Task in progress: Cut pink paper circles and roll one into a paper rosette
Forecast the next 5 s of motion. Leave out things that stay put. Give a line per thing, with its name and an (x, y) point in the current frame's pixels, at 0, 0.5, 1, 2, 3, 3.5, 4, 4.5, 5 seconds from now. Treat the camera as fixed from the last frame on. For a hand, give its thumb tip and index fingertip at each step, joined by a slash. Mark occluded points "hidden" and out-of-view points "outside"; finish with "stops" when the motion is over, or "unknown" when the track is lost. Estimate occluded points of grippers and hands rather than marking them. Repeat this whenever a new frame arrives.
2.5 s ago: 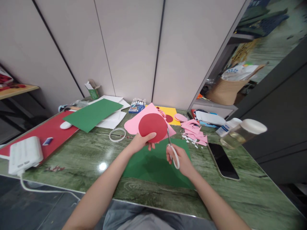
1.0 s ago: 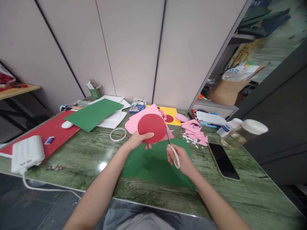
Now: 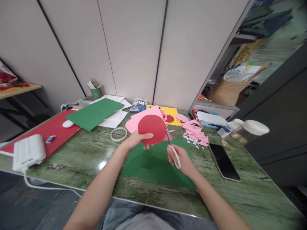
red paper circle stacked on pink paper sheet: (152, 128) (152, 130) (151, 130) (149, 131) (148, 133) (148, 134) (148, 135) (159, 146) (165, 145)
white-handled scissors: (171, 146) (171, 146) (170, 146) (169, 147) (168, 148) (168, 148) (170, 148) (187, 137) (192, 135)
left hand: (153, 136)/(153, 140) (154, 138)/(153, 142) (151, 137)/(150, 142) (148, 139)/(146, 146) (147, 141)/(144, 147) (147, 142)/(144, 148) (146, 143)/(143, 148) (155, 153)/(151, 159) (162, 149)/(160, 154)
right hand: (167, 148)/(170, 157) (168, 148)/(170, 156) (167, 149)/(170, 157) (165, 150)/(169, 158) (165, 151)/(169, 159) (165, 151)/(169, 159) (168, 152)/(172, 160) (177, 145)/(181, 147) (177, 143)/(184, 142)

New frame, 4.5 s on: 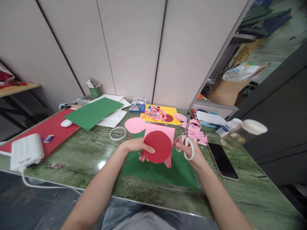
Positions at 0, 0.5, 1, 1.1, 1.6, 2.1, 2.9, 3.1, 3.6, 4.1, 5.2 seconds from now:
red paper circle stacked on pink paper sheet: (158, 146) (164, 144) (166, 137) (167, 136) (163, 133) (150, 123) (152, 125) stops
white-handled scissors: (186, 136) (191, 135) (196, 138) (196, 139) (194, 135) (170, 146) stops
left hand: (154, 152)/(151, 158) (161, 148)/(159, 153) (166, 140)/(164, 141) (166, 141)/(165, 143) (163, 137)/(163, 139) (151, 127)/(151, 128) (154, 129)/(153, 129) (156, 131)/(155, 132) (157, 132)/(158, 137) (156, 132)/(157, 135) (155, 131)/(154, 131)
right hand: (176, 144)/(181, 146) (176, 142)/(183, 141) (180, 139)/(187, 141) (180, 139)/(188, 140) (182, 136)/(184, 139) (166, 149)/(168, 156) (168, 147)/(169, 155) stops

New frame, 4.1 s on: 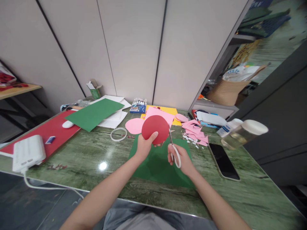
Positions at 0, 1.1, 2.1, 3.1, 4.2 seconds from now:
left hand: (157, 133)/(157, 135) (155, 132)/(154, 132) (155, 133)/(154, 129) (154, 134)/(154, 130) (151, 135)/(152, 127)

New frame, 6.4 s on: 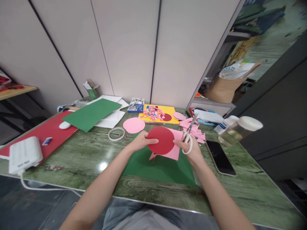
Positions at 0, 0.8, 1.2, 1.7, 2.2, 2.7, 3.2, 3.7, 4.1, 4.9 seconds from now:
red paper circle stacked on pink paper sheet: (161, 141) (163, 137) (163, 137) (163, 138) (151, 125) (149, 125) (152, 128) (152, 127) (151, 126) (150, 125)
white-handled scissors: (188, 133) (192, 134) (193, 134) (195, 136) (185, 137) (166, 145) (168, 144) stops
left hand: (158, 142)/(157, 144) (163, 141)/(163, 145) (163, 142)/(163, 143) (163, 143)/(163, 140) (152, 129)/(153, 130) (150, 127)/(151, 129) (154, 131)/(154, 130) (154, 130)/(153, 132) (153, 129)/(153, 130) (151, 128)/(151, 129)
right hand: (174, 140)/(183, 142) (176, 138)/(184, 140) (176, 139)/(182, 138) (176, 141)/(179, 136) (177, 140)/(176, 144) (163, 147)/(162, 155) (165, 144)/(164, 152) (165, 144)/(164, 153) stops

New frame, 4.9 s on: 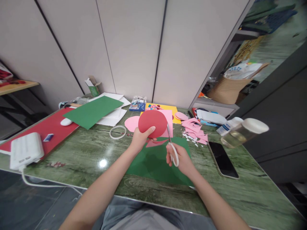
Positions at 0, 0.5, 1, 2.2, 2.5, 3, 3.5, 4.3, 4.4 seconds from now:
red paper circle stacked on pink paper sheet: (153, 124) (155, 126) (155, 126) (154, 127) (153, 127) (153, 127) (164, 150) stops
white-handled scissors: (171, 143) (173, 143) (173, 143) (173, 143) (172, 143) (175, 144) (192, 137) (188, 136) (188, 137)
left hand: (155, 127)/(154, 128) (156, 129)/(155, 130) (156, 129)/(154, 130) (155, 131)/(153, 131) (154, 130)/(154, 131) (153, 131)/(152, 129) (161, 154)/(165, 148) (160, 153)/(163, 149) (160, 154)/(162, 150)
right hand: (167, 146)/(168, 154) (170, 145)/(170, 152) (169, 145)/(170, 153) (169, 144)/(169, 153) (169, 145)/(169, 153) (175, 146)/(175, 155) (183, 148)/(185, 147) (178, 148)/(182, 146) (178, 149)/(182, 146)

